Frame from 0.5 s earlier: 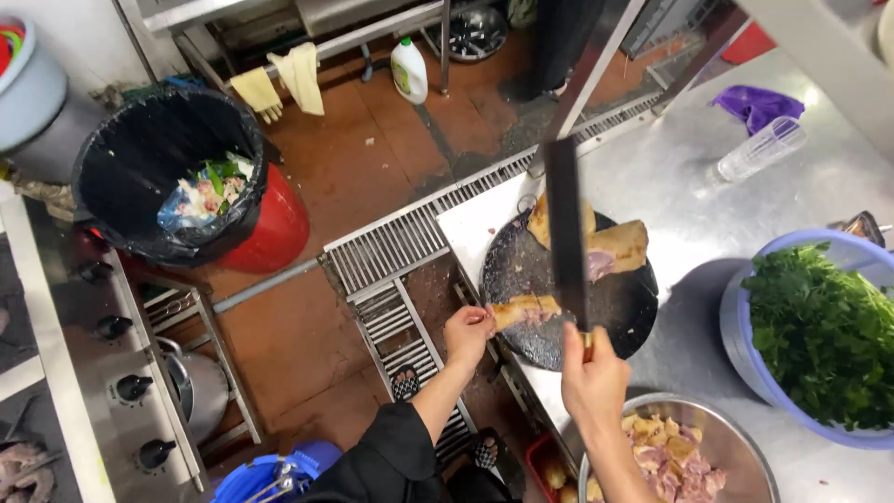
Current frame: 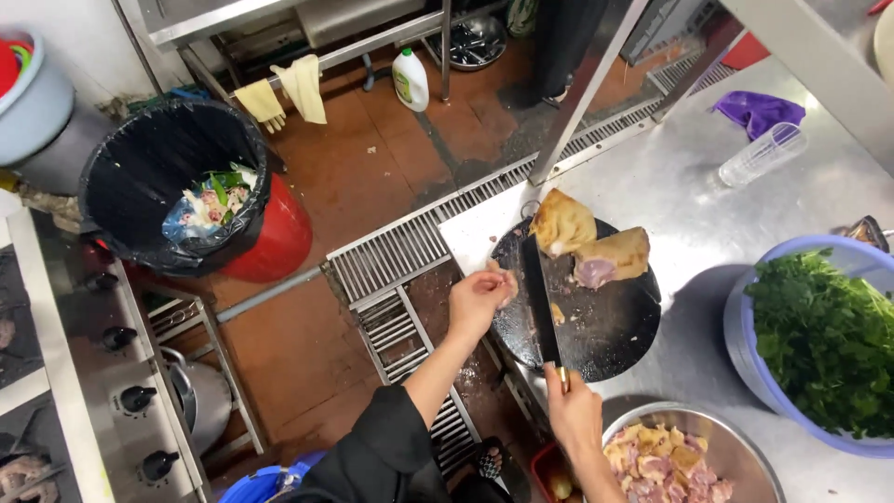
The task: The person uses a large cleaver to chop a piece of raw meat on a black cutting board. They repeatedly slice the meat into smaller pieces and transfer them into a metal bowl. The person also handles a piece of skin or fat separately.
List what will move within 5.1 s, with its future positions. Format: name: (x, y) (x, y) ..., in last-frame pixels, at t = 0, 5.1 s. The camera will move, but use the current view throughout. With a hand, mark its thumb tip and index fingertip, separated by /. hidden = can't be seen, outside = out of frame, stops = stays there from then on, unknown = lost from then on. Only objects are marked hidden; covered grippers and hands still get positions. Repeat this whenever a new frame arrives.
large piece of raw meat with yellow skin: (612, 258) (544, 290)
left hand: (512, 288)/(507, 285) (554, 335)/(566, 300)

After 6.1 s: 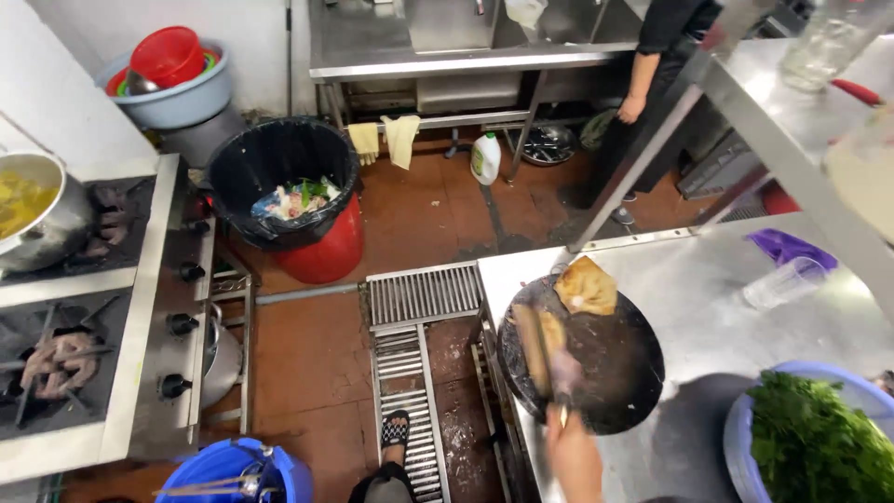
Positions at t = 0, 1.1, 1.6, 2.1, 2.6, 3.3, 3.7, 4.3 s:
large dark cleaver: (536, 352) (654, 222) (555, 353) (557, 347) (545, 340) (581, 351) (576, 286) (544, 323)
large piece of raw meat with yellow skin: (548, 345) (548, 341) (557, 343) (578, 333) stops
left hand: (333, 488)/(335, 481) (525, 370)/(530, 357) (528, 379)/(537, 367) (512, 336)/(507, 326) (517, 340)/(501, 357) (517, 334)/(521, 318) (502, 344)/(501, 331) (502, 339)/(502, 329)
right hand: (568, 406)/(579, 425) (626, 348)/(604, 383) (551, 396)/(553, 428) (559, 399)/(562, 438) (540, 383)/(544, 405) (575, 408)/(570, 450) (566, 367)/(562, 391) (548, 370)/(551, 398)

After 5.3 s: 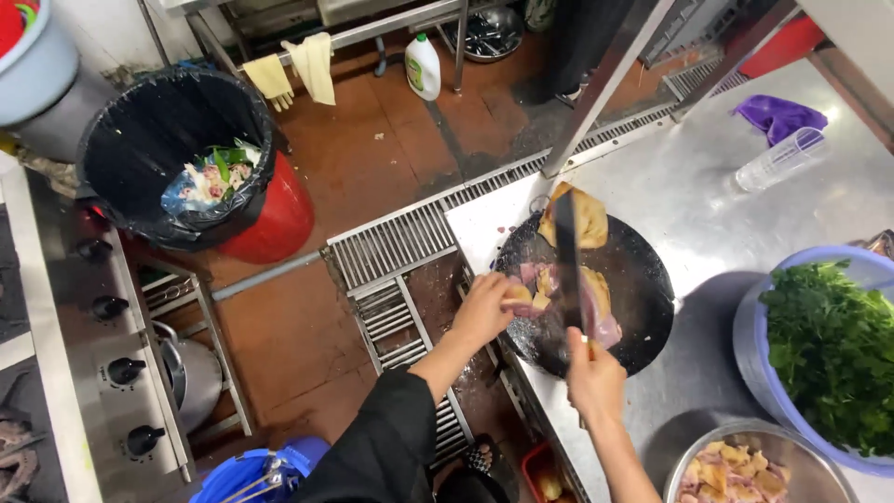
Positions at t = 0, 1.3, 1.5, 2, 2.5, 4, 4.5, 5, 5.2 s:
large dark cleaver: (568, 263) (566, 259) (535, 290) (571, 321) (530, 293) hidden hidden (624, 371) (601, 320)
large piece of raw meat with yellow skin: (598, 307) (598, 307) (598, 307) (598, 307) (598, 307) (598, 307) (608, 305) (555, 320) (546, 320)
left hand: (517, 314)/(519, 294) (512, 315)/(506, 311) (528, 319)/(528, 312) (532, 292)/(532, 289) (476, 304)/(478, 296) (702, 360)/(701, 355) (577, 293)/(607, 280) (528, 335)/(510, 324) (522, 337)/(505, 331)
right hand: (573, 330)/(575, 373) (566, 348)/(563, 371) (547, 357)/(556, 390) (577, 386)/(584, 429) (548, 359)/(562, 388) unknown

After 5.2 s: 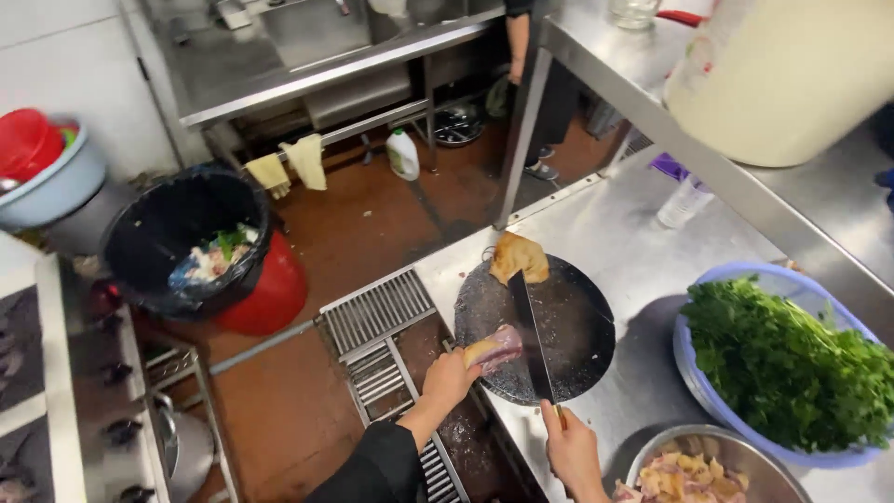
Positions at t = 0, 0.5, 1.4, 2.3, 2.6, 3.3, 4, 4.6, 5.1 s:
large dark cleaver: (532, 340) (513, 336) (511, 294) (527, 299) (494, 337) (623, 192) (514, 340) (506, 333) (505, 343)
left hand: (478, 369)/(464, 365) (491, 369)/(473, 372) (490, 364)/(475, 370) (495, 367)/(477, 372) (498, 365)/(478, 368) (500, 362)/(481, 357) (494, 363)/(470, 338) (487, 369)/(484, 359) (486, 372)/(490, 358)
right hand: (545, 404)/(557, 440) (530, 393)/(541, 409) (541, 351)/(563, 385) (547, 378)/(558, 395) (515, 394)/(530, 409) (614, 340)/(599, 361) (536, 394)/(546, 430) (531, 393)/(537, 407) (524, 398)/(531, 420)

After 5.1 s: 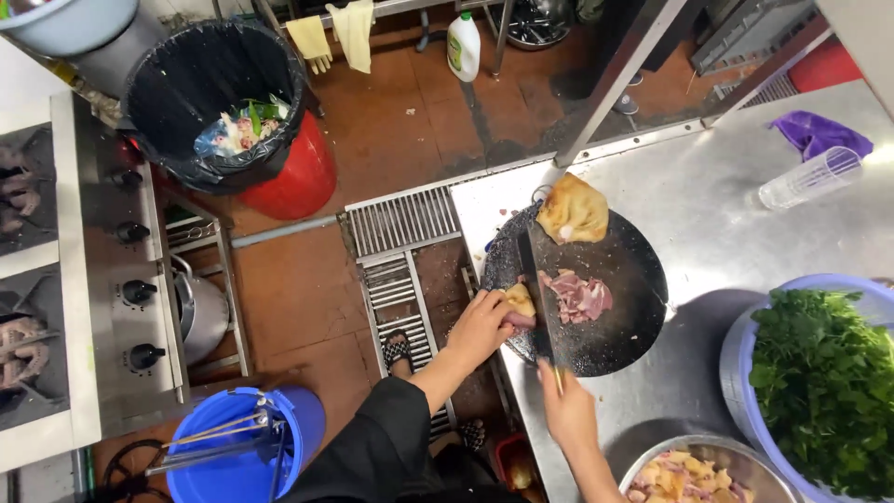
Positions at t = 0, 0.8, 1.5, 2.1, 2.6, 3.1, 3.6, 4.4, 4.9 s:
large dark cleaver: (536, 300) (613, 288) (577, 359) (633, 333) (589, 313) (554, 289) (544, 285) (534, 277) (554, 298)
large piece of raw meat with yellow skin: (518, 305) (522, 312) (522, 312) (524, 312) (535, 312) (530, 311) (526, 312) (524, 313) (582, 273)
left hand: (506, 324)/(514, 310) (533, 276)/(539, 271) (603, 249)/(609, 223) (522, 325)/(529, 296) (532, 310)/(531, 287) (524, 312)/(515, 315) (495, 326)/(483, 324) (517, 323)/(523, 311) (585, 275)/(581, 245)
right hand: (542, 365)/(543, 386) (604, 378)/(597, 414) (580, 428)/(571, 463) (621, 410)/(638, 397) (591, 378)/(596, 379) (564, 354)/(571, 352) (555, 345)/(569, 350) (537, 336)/(551, 330) unknown

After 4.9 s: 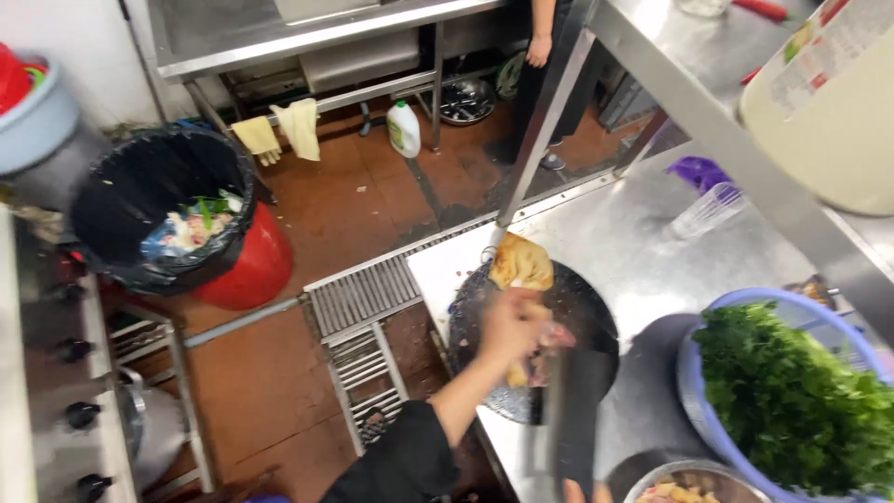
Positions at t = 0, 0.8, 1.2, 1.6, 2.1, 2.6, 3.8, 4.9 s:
large dark cleaver: (518, 348) (557, 379) (519, 352) (503, 319) (500, 333) (524, 285) (592, 394) outside
large piece of raw meat with yellow skin: (538, 321) (491, 357) (494, 354) (492, 353) (489, 357) (485, 351) hidden hidden
pile of chopped meat pieces: (536, 366) (536, 366) (536, 366) (536, 366) (536, 366) (536, 366) (563, 337) outside
left hand: (541, 322)/(532, 295) (480, 354)/(474, 348) (493, 364)/(487, 362) (493, 366)/(485, 362) (488, 358)/(485, 355) (476, 354)/(466, 344) (570, 365)/(554, 317) (704, 480)/(708, 473)

